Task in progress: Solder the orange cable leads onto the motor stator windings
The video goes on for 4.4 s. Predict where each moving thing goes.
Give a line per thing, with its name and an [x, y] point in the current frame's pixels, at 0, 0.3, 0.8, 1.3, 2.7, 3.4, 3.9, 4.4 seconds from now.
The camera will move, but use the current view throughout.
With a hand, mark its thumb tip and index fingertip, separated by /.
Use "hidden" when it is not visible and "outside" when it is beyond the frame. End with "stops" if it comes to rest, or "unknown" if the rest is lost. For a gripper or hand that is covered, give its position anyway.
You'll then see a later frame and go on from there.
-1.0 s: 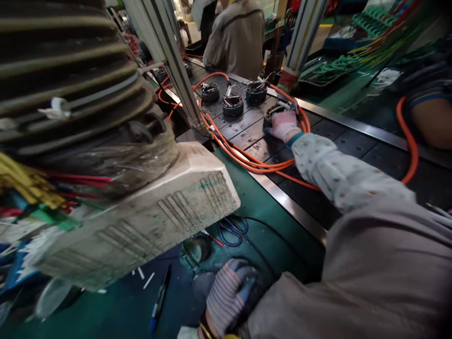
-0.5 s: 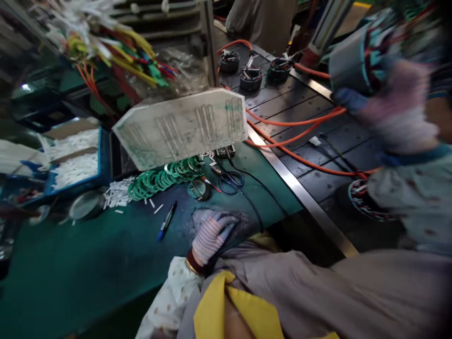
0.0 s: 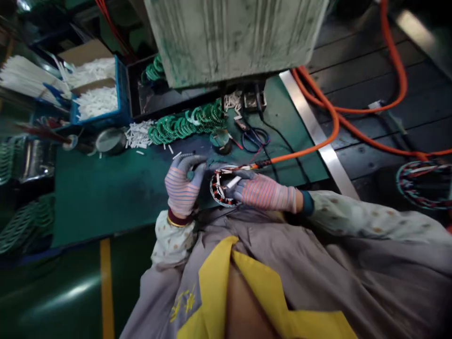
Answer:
black soldering iron: [258, 98] [258, 98] [258, 98] [258, 98] [258, 98] [258, 98] [258, 98] [258, 127]
short white insulating sleeve: hidden hidden hidden hidden [219, 154] [233, 153] [234, 158] hidden
left hand: [200, 165]/[204, 163] [209, 176]/[210, 173] [234, 167]/[225, 165] [233, 159]/[227, 161] [228, 152]/[220, 151] [241, 159]/[236, 163] [235, 168]/[234, 164] [235, 154]/[227, 158]
right hand: [234, 194]/[223, 203] [271, 176]/[258, 165] [248, 163]/[256, 159] [251, 171]/[247, 170] [226, 160]/[228, 166] [242, 178]/[236, 173] [259, 136]/[250, 141] unknown

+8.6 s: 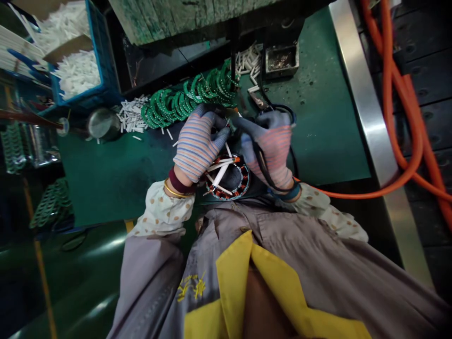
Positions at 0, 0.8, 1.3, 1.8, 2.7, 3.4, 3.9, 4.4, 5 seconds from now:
black soldering iron: [253, 146] [268, 166] [268, 165] [266, 164] [271, 162] [267, 160] [308, 139] [296, 95] [286, 58]
left hand: [224, 131]/[220, 133] [227, 130]/[215, 132] [222, 131]/[216, 128] [222, 126]/[217, 128] [224, 126]/[214, 129] [218, 129]/[216, 126] [218, 125]/[215, 122] [223, 121]/[217, 125] [190, 159]/[189, 153]
right hand: [240, 143]/[237, 131] [258, 170]/[250, 163] [248, 171]/[246, 165] [249, 166]/[246, 162] [254, 161]/[244, 159] [256, 159]/[245, 160] [302, 135]/[284, 131] unknown

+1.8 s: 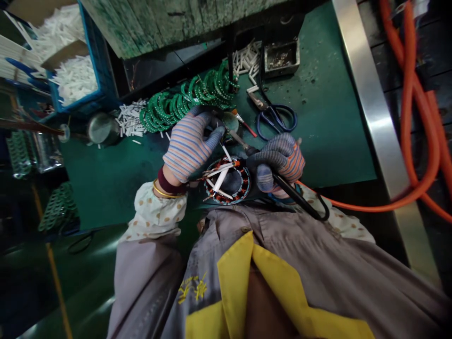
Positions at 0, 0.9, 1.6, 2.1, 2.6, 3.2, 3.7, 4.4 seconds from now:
motor stator with orange cable: [228, 181] [227, 182] [227, 182] [227, 183] [227, 179] [228, 181] [224, 184] [438, 107]
black soldering iron: [267, 168] [271, 167] [267, 165] [309, 144] [296, 96] [286, 57] stops
blue and black marker pen: hidden hidden hidden hidden hidden [190, 163] [177, 184] [176, 148]
left hand: [221, 129]/[216, 130] [223, 128]/[213, 132] [217, 131]/[215, 128] [217, 128]/[214, 125] [222, 125]/[216, 129] [190, 161]/[189, 155] [183, 182]/[187, 170] [171, 140]/[171, 136]
right hand: [249, 170]/[246, 164] [254, 164]/[244, 163] [256, 163]/[245, 164] [303, 139]/[284, 134] unknown

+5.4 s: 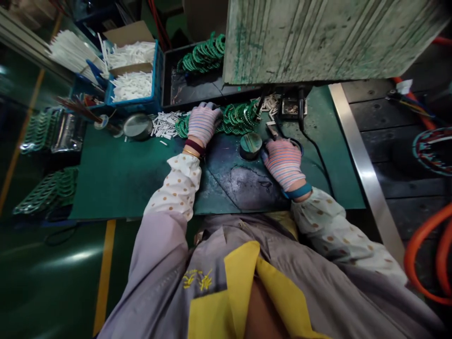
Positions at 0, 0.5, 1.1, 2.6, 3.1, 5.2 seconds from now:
left hand: [217, 118]/[221, 116] [169, 122]/[170, 119] [178, 122]/[183, 114] [173, 136]/[171, 129] [163, 139]/[158, 136] [155, 138]/[156, 140]
right hand: [265, 151]/[266, 149] [267, 146]/[267, 143] [271, 143]/[272, 140] [280, 153]/[280, 143] [338, 70]/[340, 65] unknown

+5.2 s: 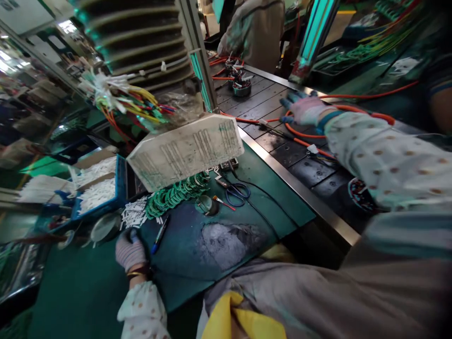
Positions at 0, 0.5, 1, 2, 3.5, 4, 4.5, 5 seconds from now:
motor stator with orange cable: [241, 88] [238, 82] [253, 102] hidden [210, 297] [221, 289] [223, 279] [221, 276]

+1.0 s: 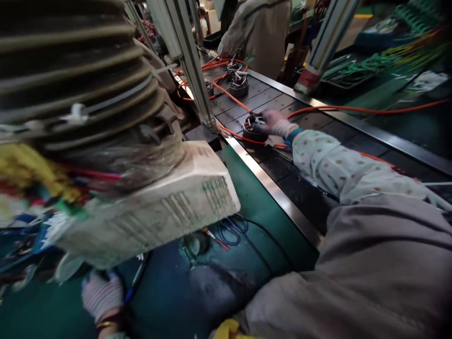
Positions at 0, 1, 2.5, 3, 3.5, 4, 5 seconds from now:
motor stator with orange cable: [256, 127] hidden outside outside outside outside outside

